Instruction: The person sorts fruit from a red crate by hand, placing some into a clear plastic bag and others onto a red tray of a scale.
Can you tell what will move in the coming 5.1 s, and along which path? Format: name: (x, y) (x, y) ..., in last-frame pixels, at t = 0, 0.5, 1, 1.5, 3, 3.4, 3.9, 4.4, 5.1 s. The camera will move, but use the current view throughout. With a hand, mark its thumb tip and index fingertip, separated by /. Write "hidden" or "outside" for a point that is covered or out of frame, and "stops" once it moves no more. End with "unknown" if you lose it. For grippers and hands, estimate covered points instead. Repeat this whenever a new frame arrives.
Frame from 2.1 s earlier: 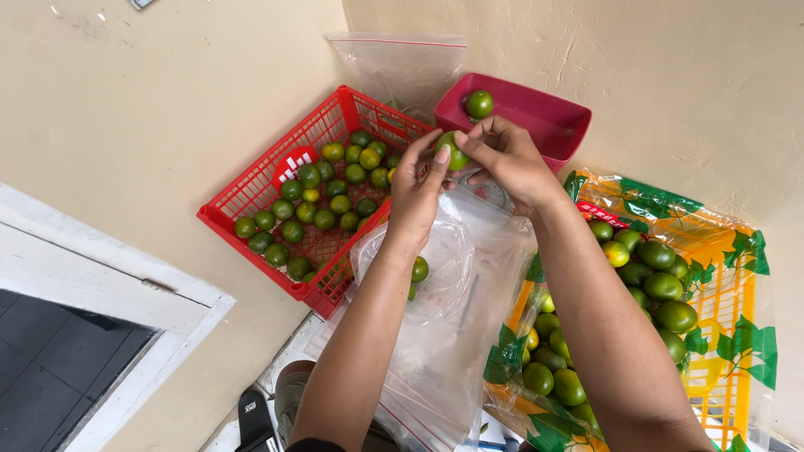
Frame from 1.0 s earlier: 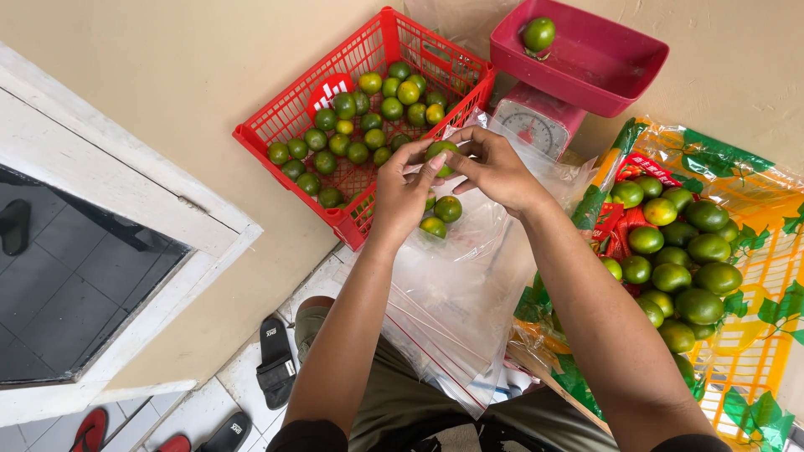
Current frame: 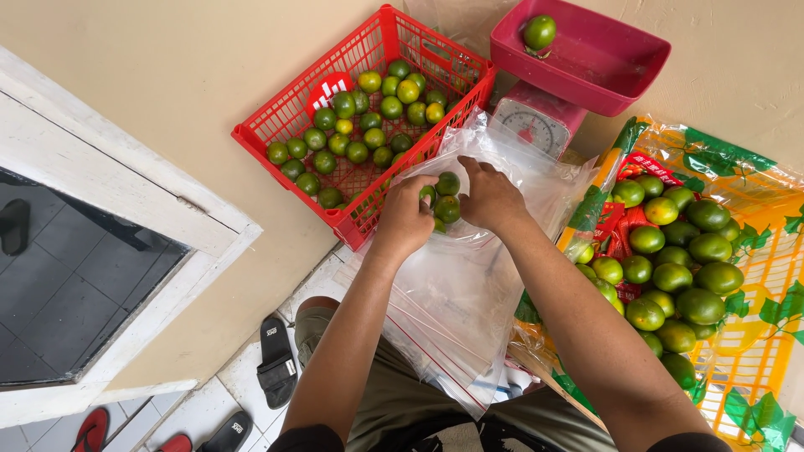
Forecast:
green citrus fruit: (428, 195) (424, 192) hidden hidden (425, 222) stops
green citrus fruit: (539, 31) (539, 31) (539, 31) (544, 47) (499, 94) (469, 109) (464, 144) (464, 193) (449, 220)
left hand: (425, 197)/(436, 181) (448, 237)/(435, 192) (443, 205)/(462, 164) (505, 109)/(519, 62) (491, 72)/(499, 77) (465, 107)/(469, 80) (459, 144)/(451, 125) (440, 217)/(449, 200) (415, 223)/(428, 200)
right hand: (463, 198)/(462, 161) (452, 239)/(448, 183) (465, 185)/(458, 160) (560, 49)/(541, 34) (502, 88)/(501, 64) (474, 97)/(471, 82) (462, 143)/(463, 123) (459, 200)/(460, 184) (454, 220)/(439, 218)

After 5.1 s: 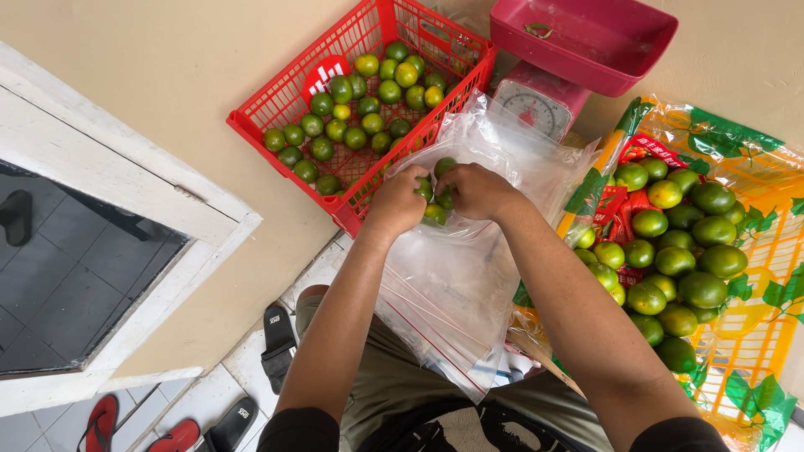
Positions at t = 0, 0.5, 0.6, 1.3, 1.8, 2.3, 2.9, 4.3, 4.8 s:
green citrus fruit with yellow patch: hidden hidden hidden hidden hidden hidden (363, 126) (374, 112) (371, 111)
left hand: (413, 199)/(427, 176) (416, 205)/(436, 177) (417, 206)/(438, 179) (379, 142)/(404, 111) (368, 177)/(376, 168) (382, 188)/(371, 190) (376, 196)/(370, 202) (338, 108)/(344, 110) (345, 113)/(345, 103)
right hand: (452, 195)/(438, 194) (455, 196)/(439, 184) (451, 194)/(437, 181) (448, 161)/(434, 153) (370, 139)/(360, 137) (392, 183)/(393, 167) (358, 138)/(365, 114) (370, 108)/(360, 100) (364, 111)/(364, 99)

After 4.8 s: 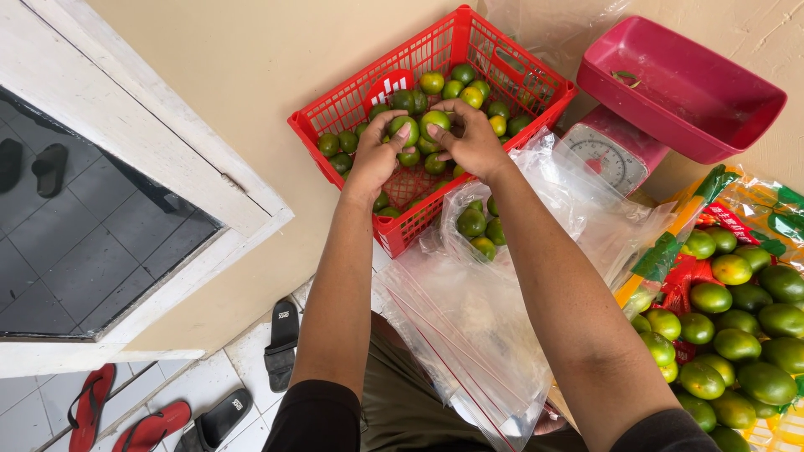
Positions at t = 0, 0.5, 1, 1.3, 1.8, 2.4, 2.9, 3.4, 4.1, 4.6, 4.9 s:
green citrus fruit with yellow patch: (435, 126) (435, 127) (446, 119) (440, 125) (445, 124) (440, 131) (432, 137) (421, 132) (429, 121) (542, 71) (619, 54)
yellow-green citrus fruit: (403, 131) (401, 130) (397, 127) (401, 127) (402, 129) (408, 155) hidden hidden hidden hidden hidden
left hand: (408, 123)/(407, 112) (392, 120)/(405, 111) (415, 126)/(392, 120) (382, 110)/(402, 113) (398, 114)/(406, 108) (415, 165)/(407, 159) (411, 128)/(416, 130) (408, 124)/(417, 113) (423, 131)/(420, 119) (533, 98)/(517, 70) (594, 94)/(598, 63)
right hand: (428, 124)/(429, 112) (430, 122)/(430, 118) (428, 128)/(440, 111) (441, 106)/(435, 109) (452, 98)/(432, 112) (430, 125)/(432, 126) (441, 113)/(427, 123) (427, 118)/(425, 118) (426, 115)/(434, 100) (544, 65)/(562, 48) (616, 44)/(626, 44)

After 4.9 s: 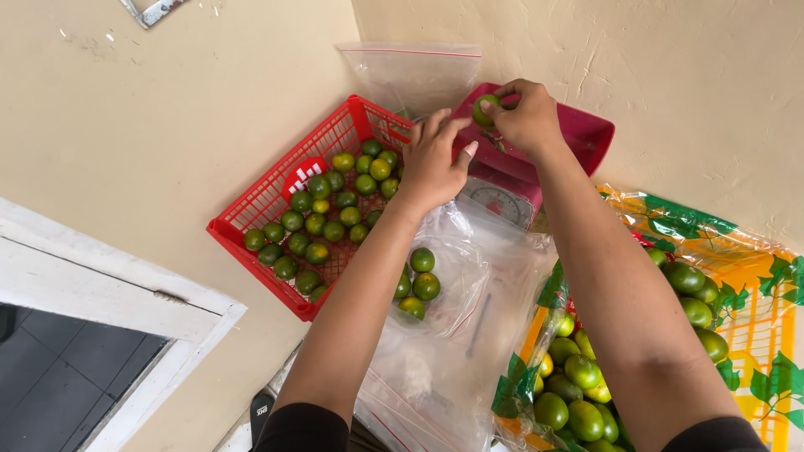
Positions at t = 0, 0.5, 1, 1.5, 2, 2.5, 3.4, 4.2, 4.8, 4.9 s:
green citrus fruit with yellow patch: (487, 110) (495, 125) (498, 115) stops
left hand: (472, 148)/(470, 122) (485, 155)/(485, 146) (485, 155)/(484, 142) (352, 181)/(353, 172) (333, 245)/(328, 236) (328, 252)/(322, 244) (337, 247)/(334, 222) (308, 214)/(312, 219) (309, 219)/(315, 237) (299, 213)/(312, 231)
right hand: (482, 104)/(492, 101) (503, 114)/(509, 108) (520, 106)/(508, 102) (386, 132)/(369, 131) (367, 236)/(362, 224) (375, 237)/(381, 214) (377, 212)/(371, 186) (351, 214)/(326, 204) (338, 224)/(342, 212) (334, 191)/(339, 203)

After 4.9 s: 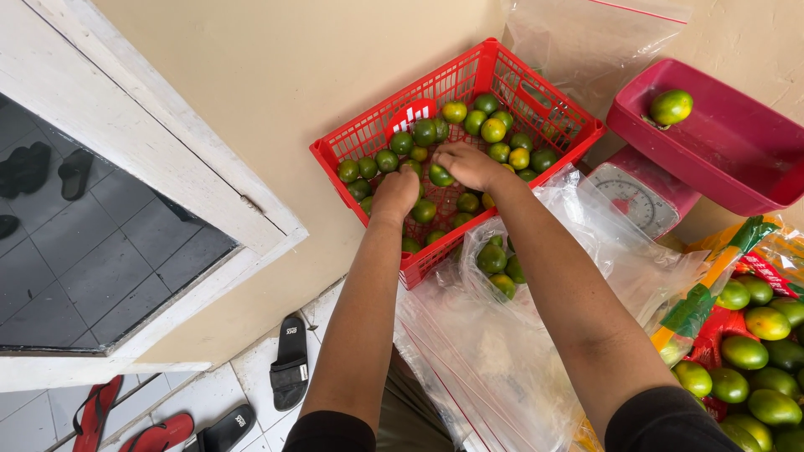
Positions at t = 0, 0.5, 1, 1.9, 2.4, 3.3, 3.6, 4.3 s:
green citrus fruit: (441, 173) (446, 203) (446, 203) (446, 203) (441, 165) (442, 152) stops
left hand: (410, 162)/(409, 184) (411, 186)/(390, 179) (411, 200)/(399, 190) (412, 150)/(411, 140) (399, 149)/(409, 131) (403, 146)/(416, 138) (402, 147)/(418, 137) (407, 154)/(426, 141)
right hand: (441, 147)/(438, 160) (436, 162)/(444, 179) (486, 196)/(483, 180) (439, 191)/(437, 153) (437, 153)/(434, 152) (442, 174)/(437, 136) (440, 171)/(432, 137) (432, 159)/(434, 140)

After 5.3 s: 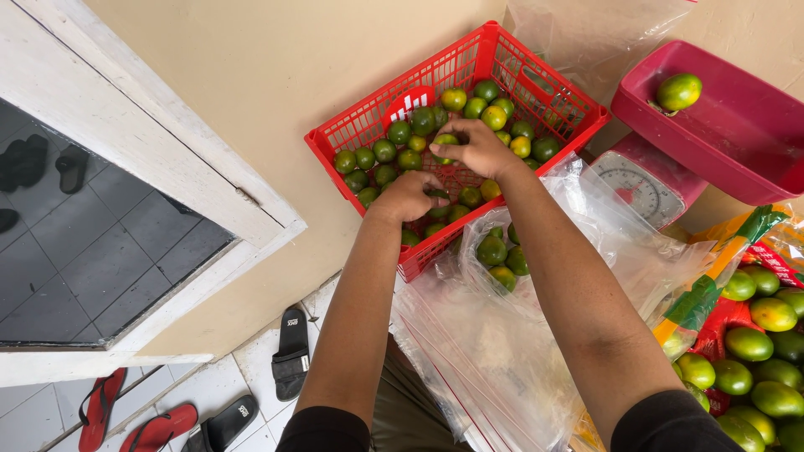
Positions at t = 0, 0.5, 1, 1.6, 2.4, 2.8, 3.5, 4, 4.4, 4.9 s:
green citrus fruit: (446, 147) (434, 149) (434, 143) (479, 124) (730, 66) (681, 88) (687, 92) stops
left hand: (446, 201)/(443, 190) (441, 157)/(433, 137) (435, 155)/(431, 129) (451, 154)/(442, 125) (622, 138)/(684, 85) (607, 147)/(664, 102) (577, 147)/(617, 113) (456, 158)/(473, 131) (465, 198)/(468, 178) (467, 217)/(471, 196)
right hand: (432, 144)/(435, 141) (429, 139)/(434, 141) (430, 142)/(434, 135) (477, 115)/(478, 109) (696, 53)/(715, 61) (657, 86)/(675, 84) (697, 81)/(682, 80) (599, 55)/(585, 53) (482, 178)/(486, 168) (490, 196)/(491, 162)

